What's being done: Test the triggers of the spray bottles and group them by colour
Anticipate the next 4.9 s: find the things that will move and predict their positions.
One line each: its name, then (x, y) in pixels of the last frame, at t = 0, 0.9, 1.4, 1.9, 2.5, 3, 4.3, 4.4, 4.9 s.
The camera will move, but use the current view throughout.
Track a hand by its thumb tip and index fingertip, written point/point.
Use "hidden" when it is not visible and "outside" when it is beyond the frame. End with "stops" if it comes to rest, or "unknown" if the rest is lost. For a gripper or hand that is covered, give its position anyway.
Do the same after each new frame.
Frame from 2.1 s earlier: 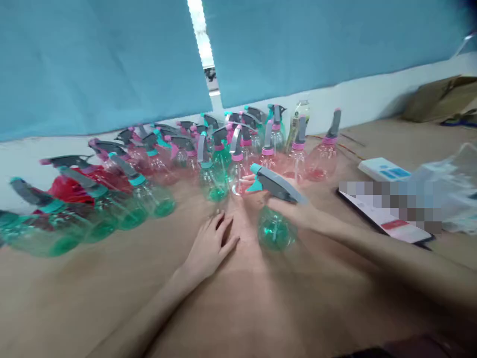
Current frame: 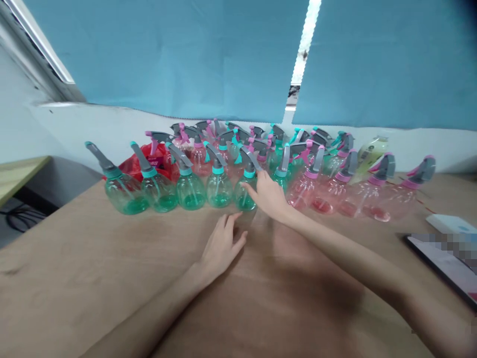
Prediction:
green spray bottle with teal collar: (280, 180) (279, 183) (279, 191) (312, 239) (361, 236) (369, 226) (362, 232) stops
left hand: (243, 232)/(243, 216) (241, 231)/(243, 219) (246, 229)/(247, 222) (322, 272)/(309, 226) (349, 275)/(340, 227) (305, 258)/(310, 226) (308, 255)/(309, 229) stops
right hand: (244, 183)/(254, 177) (275, 188)/(288, 170) (274, 192)/(282, 186) unknown

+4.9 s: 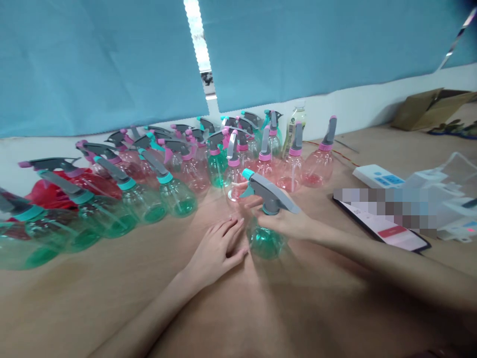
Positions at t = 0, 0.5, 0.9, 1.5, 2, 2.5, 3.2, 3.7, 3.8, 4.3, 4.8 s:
right hand: (256, 215)/(237, 191) (257, 212)/(245, 204) (256, 213)/(242, 200) (259, 212)/(247, 200) (258, 211)/(249, 202) (257, 210)/(242, 186) (253, 209)/(239, 181) (255, 209)/(242, 188) (255, 208)/(241, 189) (257, 209)/(244, 189) (259, 210)/(245, 188)

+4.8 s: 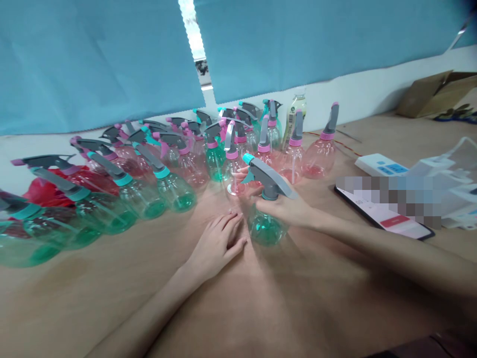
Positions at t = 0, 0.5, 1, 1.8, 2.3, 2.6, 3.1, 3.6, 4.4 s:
right hand: (257, 202)/(243, 180) (257, 201)/(241, 181) (252, 200)/(248, 187) (258, 205)/(237, 178) (259, 204)/(243, 181) (259, 204)/(242, 178) (261, 203)/(245, 188) (261, 204)/(239, 178) (262, 203)/(250, 196)

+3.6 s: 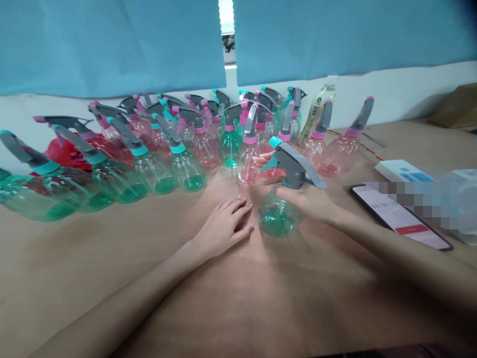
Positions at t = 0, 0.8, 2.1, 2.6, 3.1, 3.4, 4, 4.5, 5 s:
right hand: (276, 189)/(258, 160) (278, 188)/(267, 180) (275, 186)/(258, 170) (275, 184)/(257, 160) (273, 185)/(256, 168) (273, 184)/(255, 165) (277, 186)/(262, 176) (277, 184)/(263, 171) (274, 184)/(265, 170)

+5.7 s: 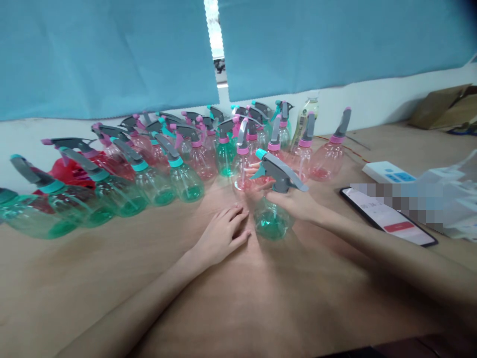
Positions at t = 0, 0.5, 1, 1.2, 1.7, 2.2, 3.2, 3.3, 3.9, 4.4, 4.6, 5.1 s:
green spray bottle with teal collar: (276, 200) (275, 200) (269, 205) (269, 204) (217, 183) (214, 173) (214, 168) stops
pink spray bottle with grey head: (243, 163) (243, 163) (243, 163) (243, 163) (243, 163) (243, 163) (242, 164) (242, 164) (251, 185) (289, 229) (298, 224) (299, 211)
left hand: (249, 232)/(249, 213) (249, 231)/(249, 214) (229, 236)/(231, 222) (226, 239)/(229, 225) (199, 241)/(208, 236) (201, 242)/(210, 236) (202, 235)/(209, 230) (202, 234)/(209, 229) (238, 230)/(233, 210) (295, 264)/(279, 216) (309, 262)/(280, 212) (270, 239)/(261, 212)
right hand: (268, 193)/(252, 183) (265, 193)/(246, 175) (258, 211)/(258, 168) (262, 216)/(270, 190) (215, 191)/(221, 171) (209, 177)/(218, 162) (231, 165)/(249, 154) (231, 166)/(248, 156) (241, 194)/(255, 180) (286, 243)/(283, 201) (286, 208)/(285, 177) (283, 209)/(263, 177)

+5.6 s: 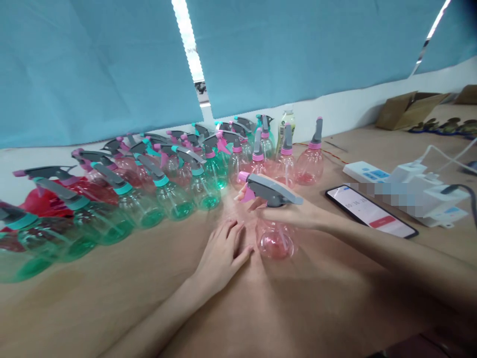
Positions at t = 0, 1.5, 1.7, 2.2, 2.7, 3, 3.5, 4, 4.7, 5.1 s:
right hand: (258, 215)/(248, 203) (256, 208)/(245, 193) (254, 209)/(248, 201) (255, 213)/(252, 205) (259, 215)/(250, 203) (261, 213)/(251, 202) (261, 212)/(255, 208) (260, 214)/(246, 199) (259, 210)/(257, 203) (266, 209)/(258, 202)

